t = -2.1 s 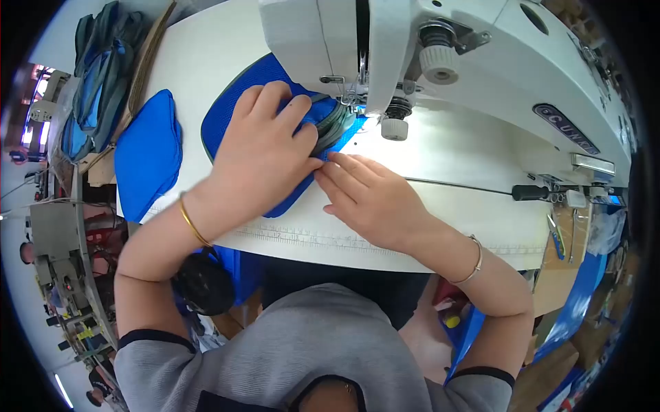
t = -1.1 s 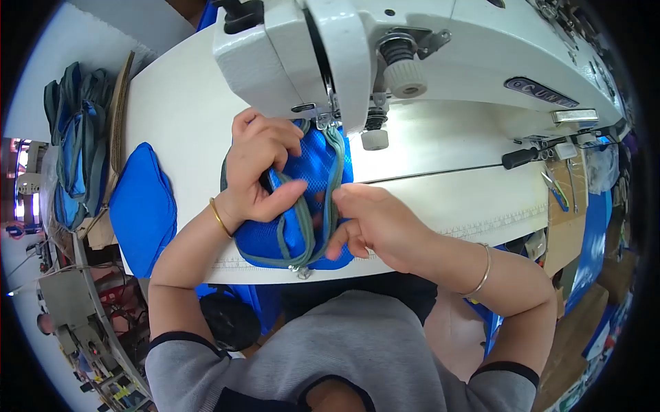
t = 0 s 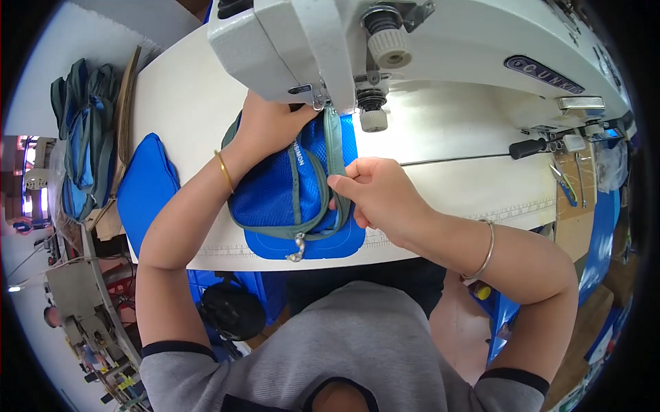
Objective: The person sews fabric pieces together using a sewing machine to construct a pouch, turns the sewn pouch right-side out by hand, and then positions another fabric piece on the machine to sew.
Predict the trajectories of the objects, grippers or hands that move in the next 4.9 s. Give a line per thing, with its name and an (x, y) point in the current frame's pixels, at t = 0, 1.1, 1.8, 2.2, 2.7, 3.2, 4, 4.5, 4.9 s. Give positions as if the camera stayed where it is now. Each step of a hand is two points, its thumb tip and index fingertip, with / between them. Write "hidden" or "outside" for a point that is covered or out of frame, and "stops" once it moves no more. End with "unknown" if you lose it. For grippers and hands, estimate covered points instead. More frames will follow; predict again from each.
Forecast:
blue mesh pouch with grey trim: (292, 177) (292, 177) (291, 176) (290, 164) (289, 160) (290, 158) (278, 155) (288, 157) (286, 152)
left hand: (315, 109)/(312, 92) (330, 171)/(338, 141) (334, 166)/(337, 136) (332, 152)/(335, 128) (321, 233)/(336, 220) (312, 231)/(307, 210) (310, 218)/(316, 204) (338, 222)/(336, 206) (334, 227)/(336, 212)
right hand: (336, 168)/(334, 193) (350, 204)/(362, 205) (364, 204)/(356, 182) (358, 188)/(356, 165) (364, 183)/(347, 164) (364, 182)/(359, 177) (363, 216)/(355, 192) (364, 220)/(357, 195) (361, 222)/(358, 197)

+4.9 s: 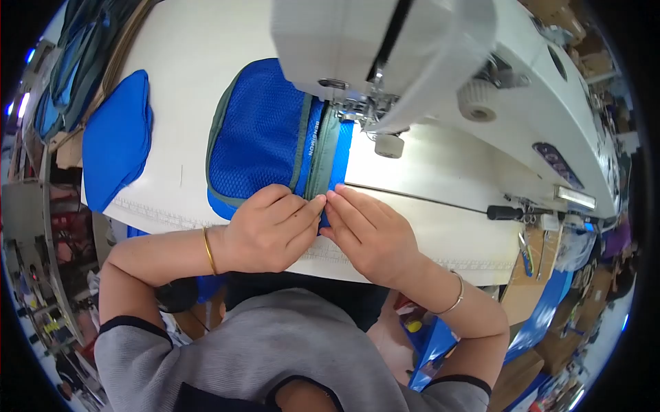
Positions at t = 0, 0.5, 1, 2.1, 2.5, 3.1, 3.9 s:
blue mesh pouch with grey trim: (275, 139) (271, 124) (276, 99) (283, 96) (282, 96) (275, 87) (275, 81)
left hand: (300, 232)/(307, 217) (304, 208)/(311, 197) (311, 172)/(319, 160) (314, 161)/(320, 149) (313, 164)/(318, 152) (316, 151)/(318, 144) (302, 147)/(315, 119)
right hand: (329, 234)/(333, 209) (332, 216)/(332, 190) (345, 179)/(339, 160) (336, 190)/(337, 172) (335, 193)/(338, 173) (339, 179)/(336, 161) (342, 173)/(342, 154)

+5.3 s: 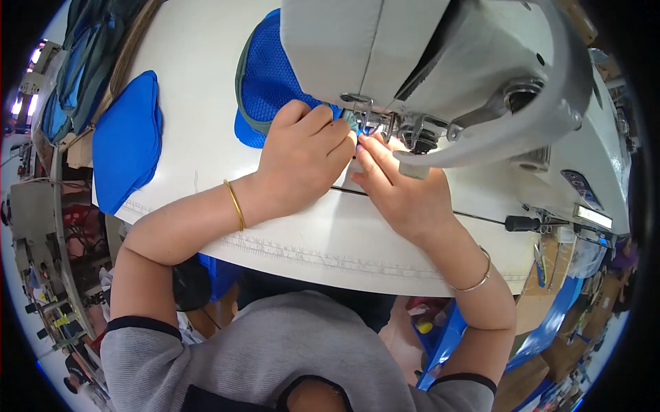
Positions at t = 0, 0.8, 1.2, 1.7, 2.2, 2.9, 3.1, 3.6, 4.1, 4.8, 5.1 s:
blue mesh pouch with grey trim: (289, 80) (286, 78) (288, 77) (288, 71) (278, 146) (272, 151) (272, 152) (269, 147) (271, 128) stops
left hand: (338, 157)/(342, 147) (341, 147)/(344, 135) (341, 151)/(342, 141) (325, 124)/(319, 104) (311, 140)/(300, 114) (333, 126)/(329, 104) (335, 116)/(334, 97) (325, 181)/(344, 164) (332, 149)/(336, 135) (339, 140)/(345, 136) (343, 149)/(347, 143)
right hand: (362, 179)/(363, 155) (360, 175)/(365, 144) (359, 177)/(365, 143) (361, 176)/(368, 145) (353, 199)/(354, 187) (360, 216)/(354, 183) (348, 209)/(350, 176) (351, 207)/(348, 180) (355, 186)/(362, 156) (359, 189)/(364, 160) (390, 146)/(380, 138)

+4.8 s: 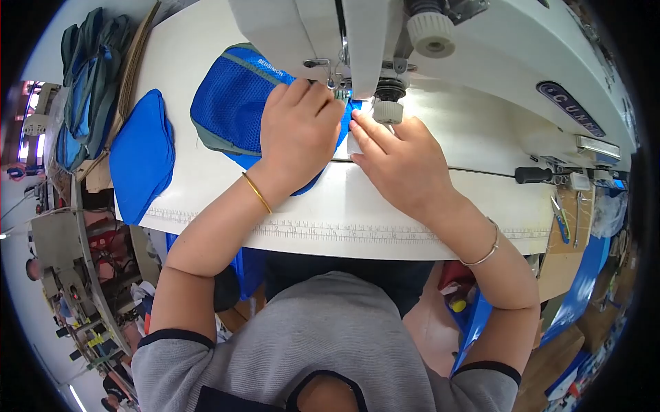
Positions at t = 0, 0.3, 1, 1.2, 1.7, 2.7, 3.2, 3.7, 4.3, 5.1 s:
left hand: (332, 116)/(336, 111) (337, 123)/(339, 116) (338, 116)/(338, 111) (335, 124)/(336, 117) (337, 134)/(337, 119) (338, 130)/(338, 118) (324, 127)/(330, 112) (330, 117)/(329, 109) (329, 129)/(337, 113) (336, 138)/(337, 119)
right hand: (359, 158)/(358, 130) (378, 111)/(369, 106) (381, 136)/(378, 133) (380, 137)/(378, 132) (381, 130)/(358, 109) (371, 144)/(356, 119) (365, 145)/(367, 135) (356, 173)/(344, 150) (350, 188)/(338, 161) (356, 189)/(345, 163)

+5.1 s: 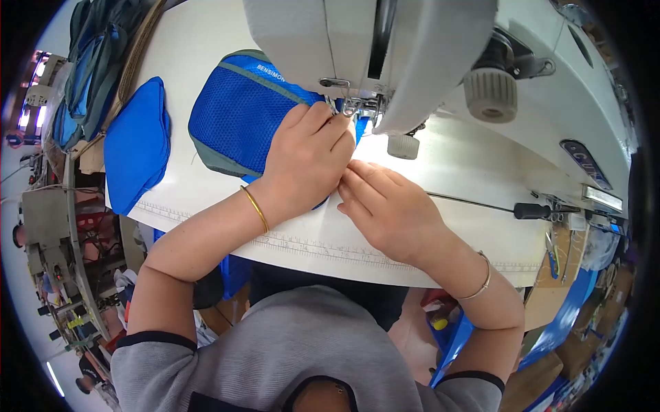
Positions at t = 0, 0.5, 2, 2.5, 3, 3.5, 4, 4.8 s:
blue mesh pouch with grey trim: (270, 126) (274, 129) (273, 144) (270, 144) (271, 142) (270, 134) (272, 130) (273, 125)
left hand: (339, 155)/(343, 136) (336, 124)/(331, 102) (307, 134)/(330, 120) (314, 191)/(345, 145) (335, 193)/(341, 146) (333, 175)/(338, 136) (333, 171)/(338, 135) (308, 181)/(322, 161)
right hand: (354, 210)/(346, 183) (356, 204)/(353, 181) (342, 151)/(326, 173) (347, 203)/(352, 178) (346, 217)/(350, 186) (351, 207)/(352, 173) (354, 207)/(354, 174) (365, 198)/(357, 166)

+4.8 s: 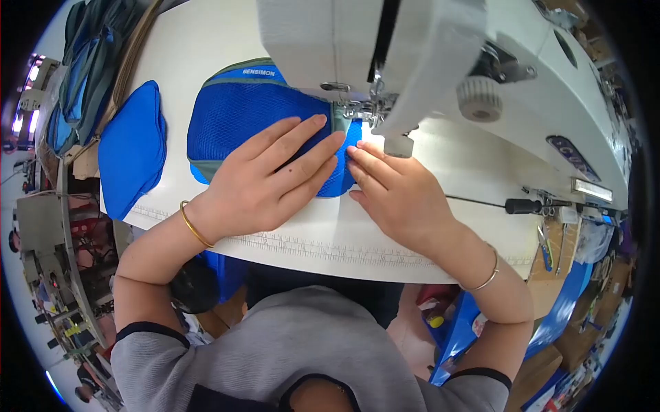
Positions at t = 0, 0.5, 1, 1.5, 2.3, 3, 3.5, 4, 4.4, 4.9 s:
blue mesh pouch with grey trim: (270, 128) (278, 129) (278, 126) (280, 131) (273, 124) (271, 123) (270, 109) stops
left hand: (306, 182)/(319, 162) (296, 184)/(324, 162) (290, 160)/(324, 147) (320, 175)/(336, 154) (321, 176)/(329, 158) (325, 180)/(334, 161) (317, 157)/(329, 136) (281, 125)/(303, 115) (282, 138)/(307, 117) (303, 140)/(310, 125)
right hand: (360, 198)/(352, 167) (364, 192)/(357, 166) (360, 191)/(354, 169) (361, 199)/(356, 170) (357, 201)/(356, 176) (364, 191)/(360, 168) (365, 181)/(362, 148) (369, 154)/(343, 123) (362, 156)/(343, 119) (360, 157)/(342, 119)

